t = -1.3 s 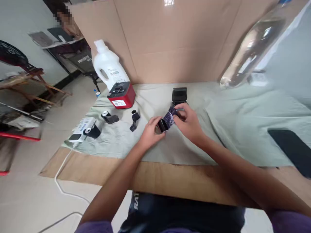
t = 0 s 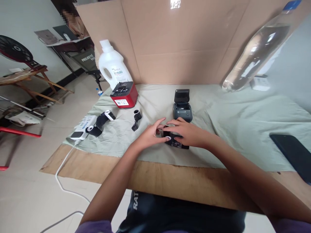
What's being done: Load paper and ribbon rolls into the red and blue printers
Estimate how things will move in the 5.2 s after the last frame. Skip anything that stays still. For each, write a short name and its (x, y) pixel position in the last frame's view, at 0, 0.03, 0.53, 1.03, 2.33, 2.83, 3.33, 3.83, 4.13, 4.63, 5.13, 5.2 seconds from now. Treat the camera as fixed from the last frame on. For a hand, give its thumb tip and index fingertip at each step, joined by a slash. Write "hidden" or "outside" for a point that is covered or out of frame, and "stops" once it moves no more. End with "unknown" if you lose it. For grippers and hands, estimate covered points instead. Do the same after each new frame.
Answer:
black ribbon roll with printed tail: (171, 137) (171, 137) (166, 131) (182, 108) (183, 110) (184, 110) (184, 112) (183, 96) (173, 98) (171, 102) (182, 102) (184, 104)
left hand: (169, 139)/(166, 118) (169, 139)/(166, 117) (173, 135)/(173, 127) (185, 115)/(175, 108) (187, 115)/(178, 107) (186, 115)/(179, 108) (186, 120)/(182, 109) (175, 105)/(173, 98) (171, 97)/(171, 97) (172, 104)/(172, 98) (180, 113)/(173, 103) (182, 115)/(174, 104)
right hand: (174, 136)/(163, 131) (174, 136)/(162, 132) (172, 129)/(166, 124) (186, 102)/(182, 100) (189, 98)/(187, 95) (188, 97)/(188, 96) (186, 109)/(183, 107) (188, 95)/(187, 90) (178, 101)/(176, 94) (169, 102)/(167, 100) (188, 99)/(183, 97) (189, 100)/(184, 98)

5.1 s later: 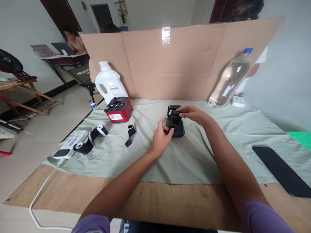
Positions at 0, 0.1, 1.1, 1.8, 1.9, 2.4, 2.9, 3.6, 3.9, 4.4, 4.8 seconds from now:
dark blue portable printer: (176, 125) (176, 125) (175, 125) (176, 126) (175, 127) (175, 128) (176, 128) (196, 115) (218, 111) stops
black ribbon roll with printed tail: (174, 118) (176, 119) (175, 127) (176, 128) (176, 128) (177, 133) (178, 133) hidden hidden hidden hidden
left hand: (173, 129)/(166, 118) (174, 130)/(167, 120) (177, 137)/(172, 134) (177, 139)/(172, 133) (177, 140)/(173, 135) (176, 142)/(175, 138) (175, 138)/(174, 135) (199, 121)/(192, 112) (225, 115)/(216, 105) (218, 120)/(213, 115) (136, 111)/(139, 111)
right hand: (179, 116)/(175, 113) (180, 116)/(176, 114) (179, 113)/(177, 109) (180, 115)/(178, 112) (180, 116)/(178, 112) (177, 121)/(175, 117) (177, 122)/(177, 116) (200, 105)/(200, 104) (226, 103)/(226, 103) (226, 105)/(223, 106) (181, 116)/(178, 113)

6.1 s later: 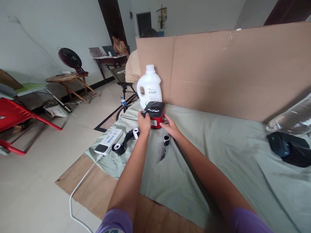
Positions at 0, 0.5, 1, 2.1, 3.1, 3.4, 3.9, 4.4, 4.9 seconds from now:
red printer with black lid: (154, 115) (155, 114) (159, 111) (225, 150) (227, 155) (228, 154) (228, 156) (228, 157) (225, 157)
black ribbon roll with white core: hidden hidden hidden hidden hidden (227, 140) (224, 138) (216, 136) (213, 133)
left hand: (146, 114)/(143, 110) (146, 114)/(144, 111) (151, 111)/(149, 106) (216, 157)/(211, 143) (212, 149)/(209, 155) (212, 152)/(212, 150) (210, 152)/(213, 149) stops
right hand: (159, 123)/(163, 114) (159, 125)/(163, 114) (159, 121)/(165, 109) (221, 167)/(245, 148) (222, 168)/(251, 147) (244, 165)/(244, 148) (232, 146)/(228, 151) (222, 142)/(216, 142) (211, 142)/(206, 127)

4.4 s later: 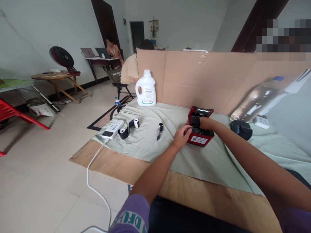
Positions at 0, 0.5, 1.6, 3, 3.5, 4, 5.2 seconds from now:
red printer with black lid: (200, 131) (197, 131) (194, 131) (209, 133) stops
black ribbon roll with white core: (195, 121) (189, 112) (166, 108) (188, 123) (184, 124) (182, 124) (186, 124)
right hand: (199, 125)/(195, 126) (188, 117)/(186, 110) (165, 110)/(164, 104) (188, 124)/(192, 121) (189, 122)/(186, 123) (188, 128)/(184, 124) (191, 123)/(191, 125)

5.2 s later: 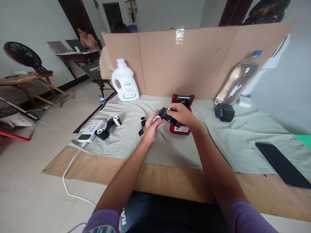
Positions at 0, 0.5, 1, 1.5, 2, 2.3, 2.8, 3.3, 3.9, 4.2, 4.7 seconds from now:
left hand: (161, 119)/(158, 110) (164, 121)/(158, 112) (163, 126)/(160, 109) (165, 125)/(164, 111) (162, 125)/(163, 109) (159, 125)/(163, 110) (163, 121)/(163, 117) (161, 119)/(160, 113) (163, 121)/(162, 112) (162, 121)/(163, 115) (163, 122)/(164, 118)
right hand: (168, 112)/(169, 115) (170, 112)/(172, 115) (172, 115)/(174, 118) (168, 118)/(170, 121) (163, 116)/(168, 114) (162, 117)/(166, 112) (162, 119)/(165, 113) (167, 117)/(166, 114) (167, 117)/(166, 113) (167, 117)/(165, 115) (162, 119)/(163, 115)

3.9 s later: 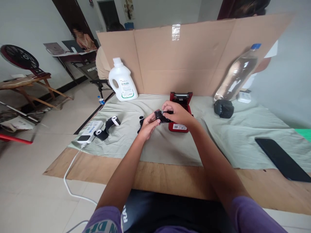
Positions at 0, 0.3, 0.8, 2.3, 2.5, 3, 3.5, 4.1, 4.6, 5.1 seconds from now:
black ribbon roll with white core: (161, 116) (161, 117) (159, 118) (112, 122) (111, 124) (111, 128) stops
small black ribbon roll: (141, 120) (141, 120) (141, 120) (141, 120) (141, 120) (141, 120) (142, 120) (155, 118) (176, 106) (179, 114)
left hand: (161, 120)/(160, 110) (159, 119)/(161, 113) (161, 120)/(163, 116) (112, 122)/(112, 117) (112, 127)/(113, 121) (106, 120)/(107, 112) (144, 120)/(142, 115) (156, 121)/(159, 111) (169, 116)/(165, 109) (175, 116)/(180, 113)
right hand: (165, 115)/(163, 112) (165, 116)/(163, 113) (159, 117)/(160, 113) (151, 124)/(151, 123) (151, 124)/(151, 123) (151, 124)/(151, 123) (154, 122)/(154, 121) (152, 118)/(151, 115) (177, 104)/(173, 101) (180, 111)/(179, 110)

